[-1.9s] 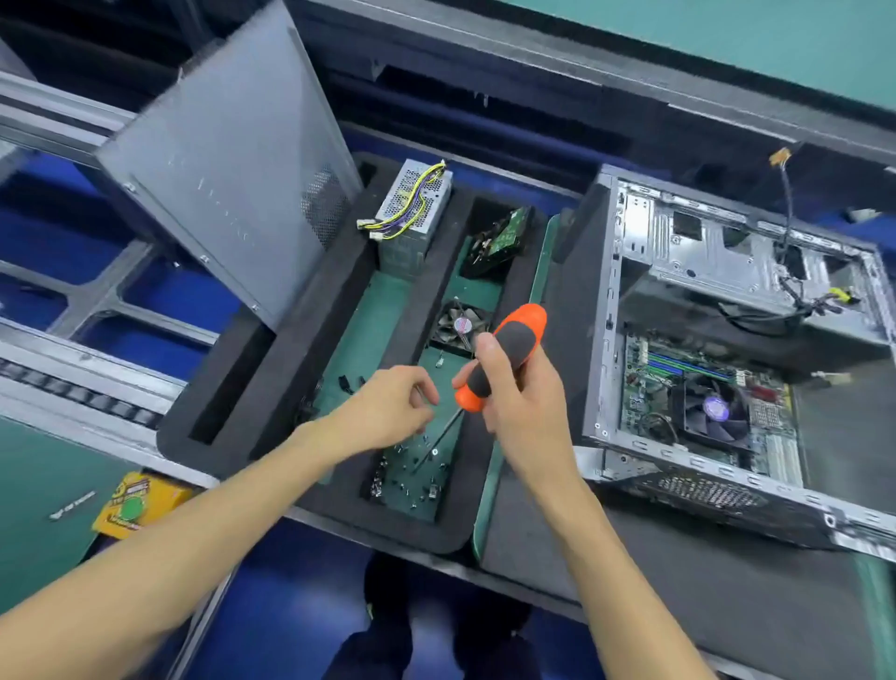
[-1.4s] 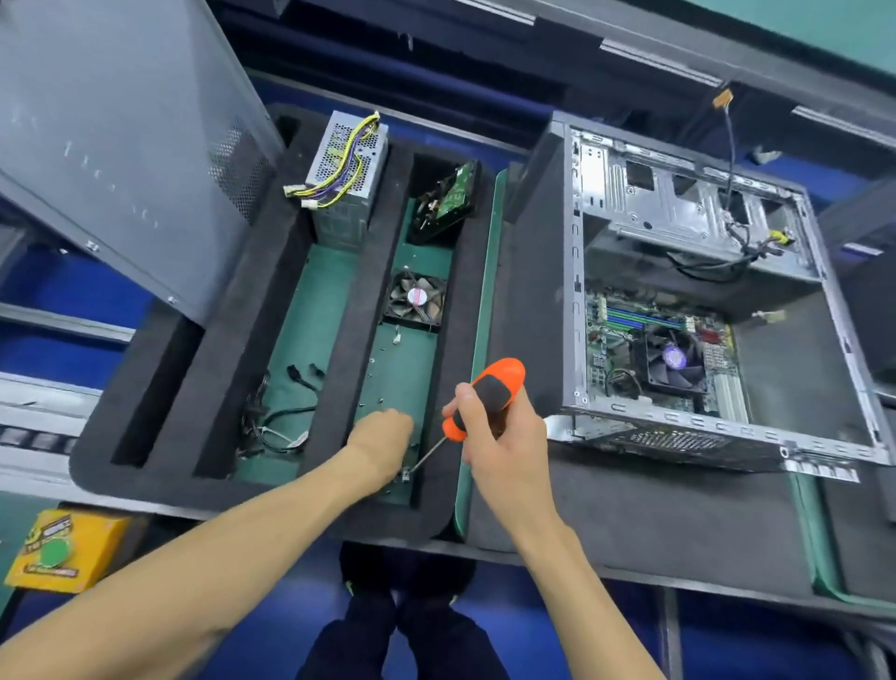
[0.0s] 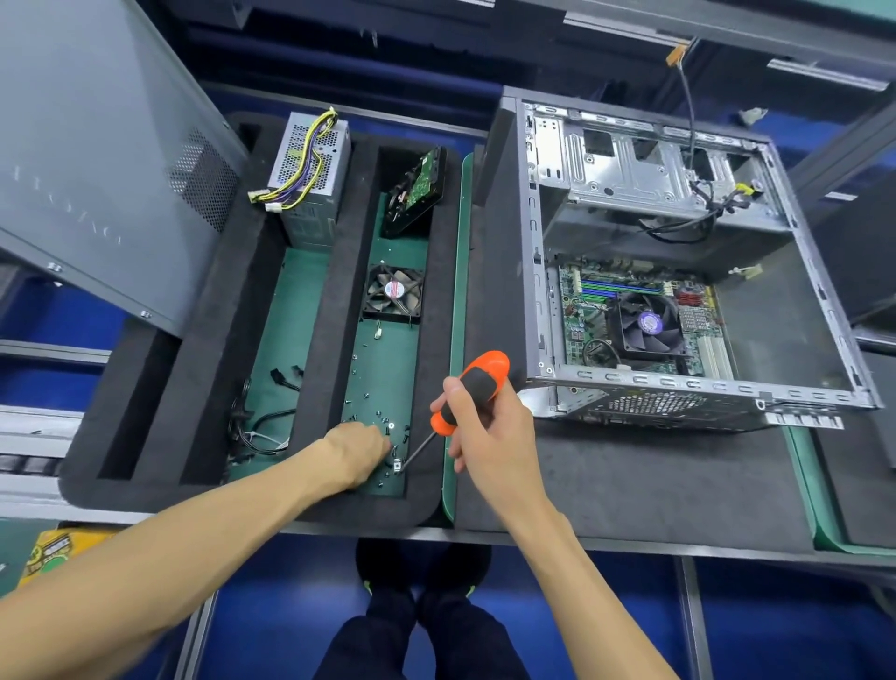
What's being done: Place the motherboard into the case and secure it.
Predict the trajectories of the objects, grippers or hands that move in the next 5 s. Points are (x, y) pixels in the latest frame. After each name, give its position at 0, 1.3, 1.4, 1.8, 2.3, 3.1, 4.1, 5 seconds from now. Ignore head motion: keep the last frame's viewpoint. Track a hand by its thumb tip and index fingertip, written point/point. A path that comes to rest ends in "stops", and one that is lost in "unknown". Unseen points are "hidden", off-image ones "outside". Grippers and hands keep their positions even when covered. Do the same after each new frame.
orange and black screwdriver: (459, 404) (806, 274) (824, 265) (857, 235) (877, 228) outside (858, 331) (842, 345)
small metal screw: hidden (666, 265) (691, 260) (749, 222) (804, 170) (807, 258) hidden hidden
left hand: (355, 448)/(367, 448) (662, 257)/(665, 263) (692, 249)/(689, 252) (754, 217)/(739, 222) (798, 171)/(795, 170) (753, 268)/(758, 261) (699, 342)/(699, 352) (700, 343)/(702, 354)
right hand: (448, 380)/(449, 400) (883, 247)/(837, 261) (893, 240)/(853, 252) outside/(879, 222) outside outside (853, 332)/(860, 318) (831, 347)/(840, 332)

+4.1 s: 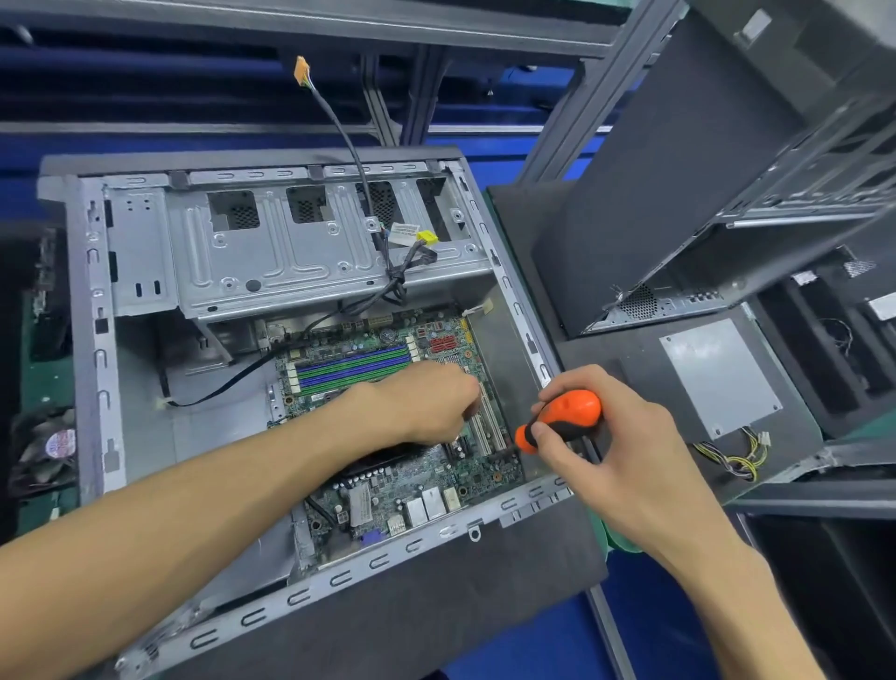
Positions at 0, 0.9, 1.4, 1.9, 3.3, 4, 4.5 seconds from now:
orange and black screwdriver: (543, 428) (538, 439) (538, 440) (542, 443) (606, 466) (607, 458) (601, 438)
left hand: (448, 410)/(455, 416) (451, 409)/(460, 416) (451, 410)/(461, 416) (623, 385)/(550, 381) (587, 448)/(602, 433) (601, 443)/(606, 429) (629, 439)/(608, 406)
right hand: (537, 433)/(545, 406) (527, 447)/(536, 421) (526, 446)/(536, 421) (512, 430)/(549, 408) (556, 468)/(575, 451) (558, 464)/(575, 444) (570, 468)/(567, 457)

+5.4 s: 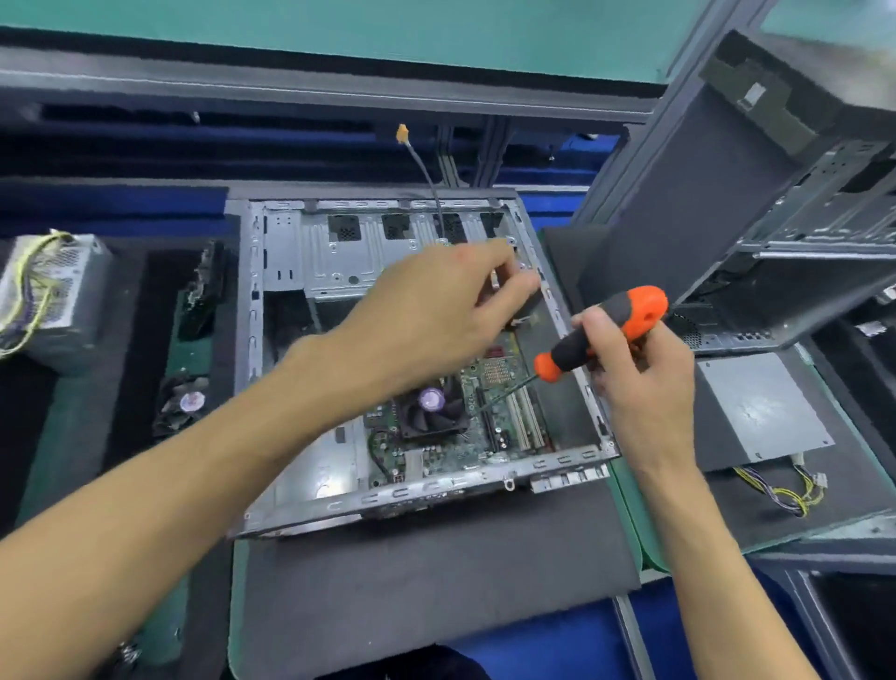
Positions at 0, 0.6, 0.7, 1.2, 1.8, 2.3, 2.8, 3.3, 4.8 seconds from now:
orange and black screwdriver: (581, 346) (66, 442) (17, 483) (11, 527) (31, 519) (44, 505) (49, 470) (264, 328) (580, 322)
small metal screw: hidden hidden hidden hidden hidden hidden hidden (114, 398) (452, 299)
left hand: (540, 272)/(510, 297) (73, 471)/(82, 470) (95, 538)/(101, 525) (150, 634)/(130, 619) (145, 656)/(153, 634) (128, 646)/(154, 612) (111, 595)/(124, 582) (119, 433)/(124, 405) (442, 306)/(448, 300)
right hand: (590, 310)/(576, 337) (19, 431)/(94, 433) outside/(56, 483) outside/(51, 525) (8, 548)/(71, 512) (20, 538)/(77, 505) (20, 469)/(83, 470) (301, 281)/(281, 311) (638, 310)/(603, 318)

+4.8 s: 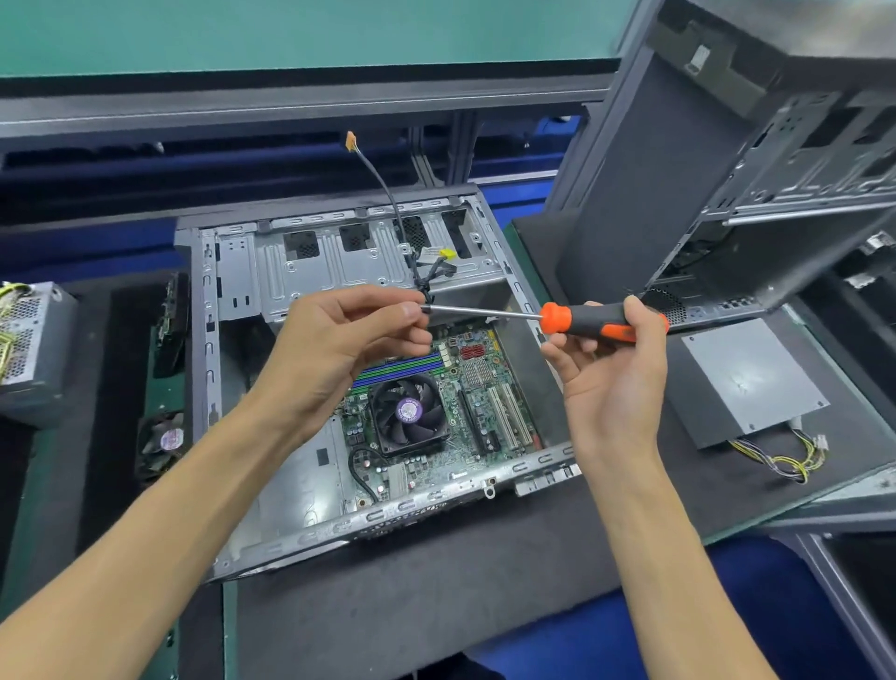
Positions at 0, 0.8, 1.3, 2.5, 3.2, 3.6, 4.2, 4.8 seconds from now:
orange and black screwdriver: (563, 318) (597, 266) (503, 294) (495, 297) (504, 287) (516, 293) stops
small metal screw: (424, 307) (464, 258) hidden hidden hidden hidden hidden hidden
left hand: (414, 315)/(422, 308) (456, 306)/(459, 295) (474, 418)/(473, 403) (473, 402)/(475, 397) (525, 278)/(507, 277) (542, 287)/(508, 278) (530, 292)/(532, 277) (510, 288)/(525, 285)
right hand: (620, 301)/(586, 311) (651, 250)/(623, 262) (486, 286)/(515, 295) (470, 297)/(512, 304) (497, 307)/(517, 302) (503, 322)/(525, 326) (505, 313)/(513, 312) (504, 310)/(524, 312)

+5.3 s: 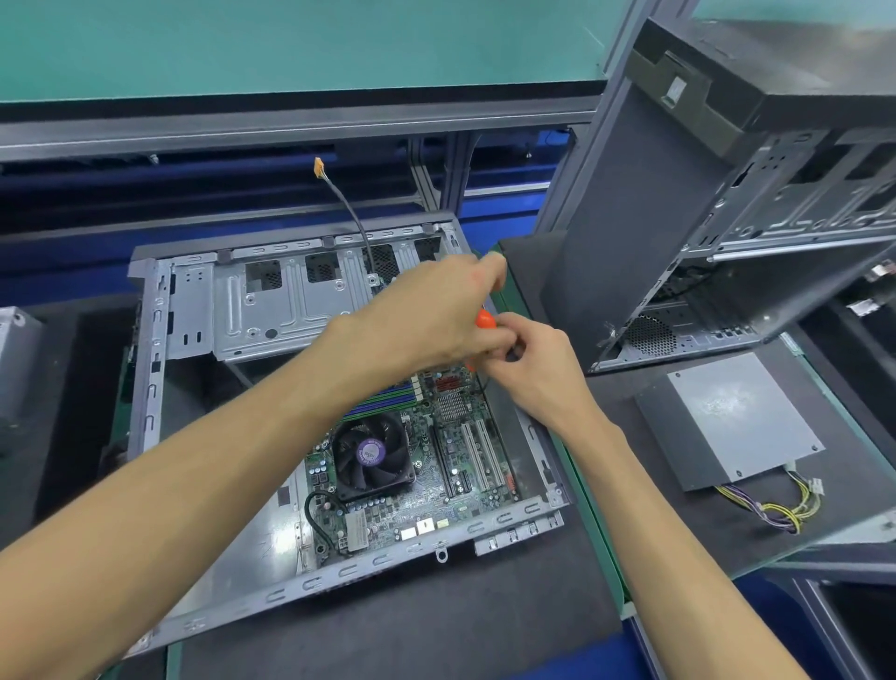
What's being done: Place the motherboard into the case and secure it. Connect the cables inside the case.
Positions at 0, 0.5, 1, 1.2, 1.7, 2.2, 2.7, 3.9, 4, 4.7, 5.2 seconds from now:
orange and black screwdriver: (483, 328) (483, 332) (476, 323) (480, 327) (481, 326) (490, 333) (365, 346) (406, 567) (404, 570) (417, 556) (417, 556)
left hand: (508, 328)/(490, 298) (488, 326)/(493, 314) (499, 323)/(486, 294) (471, 328)/(496, 322) (504, 332)/(484, 307) (495, 301)/(475, 291) (286, 293)/(306, 332) outside outside outside outside
right hand: (468, 352)/(478, 350) (463, 348)/(490, 355) (461, 346)/(489, 355) (460, 345)/(490, 353) (461, 351)/(494, 360) (464, 339)/(490, 353) (299, 401)/(322, 360) (410, 624)/(401, 598) (409, 618)/(397, 600) outside outside

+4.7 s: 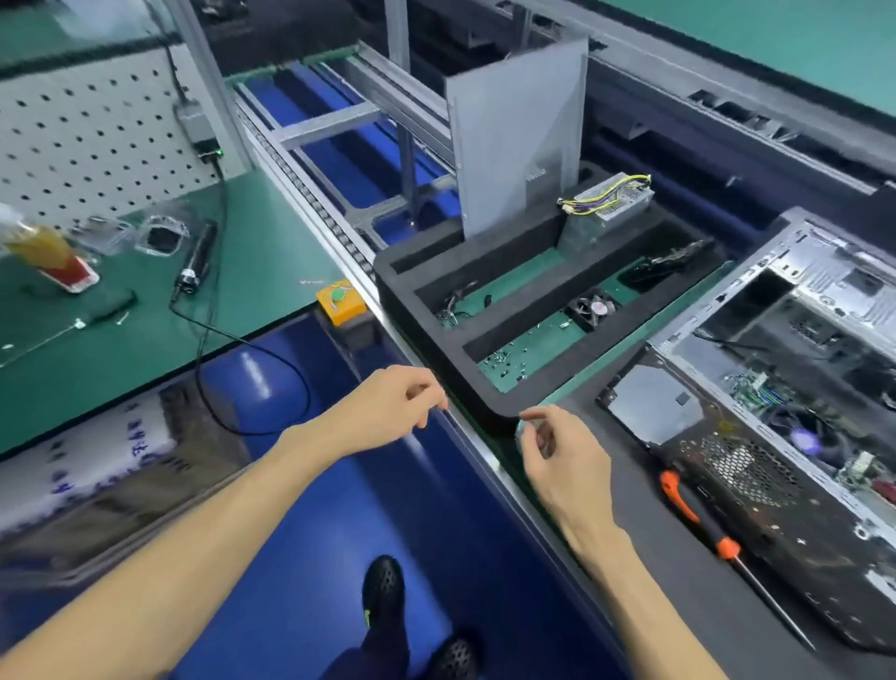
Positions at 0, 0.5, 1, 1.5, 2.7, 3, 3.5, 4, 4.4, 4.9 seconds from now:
black corded electric screwdriver: (197, 257) (197, 257) (197, 257) (197, 257) (185, 255) (205, 263) (202, 253) (234, 249) (333, 247) (500, 369)
left hand: (439, 389)/(443, 413) (292, 378)/(305, 379) (76, 385)/(86, 377) outside (96, 258)/(101, 254) (105, 265)/(110, 261) (125, 261)/(130, 259) (176, 241)/(193, 246) (257, 229)/(277, 237) (400, 326)/(421, 339)
right hand: (528, 431)/(518, 423) (359, 383)/(358, 373) (141, 366)/(133, 354) (34, 348)/(27, 343) (139, 259)/(166, 251) (152, 267)/(194, 256) (157, 250)/(167, 259) (168, 239)/(181, 246) (261, 231)/(254, 231) (451, 349)/(517, 329)

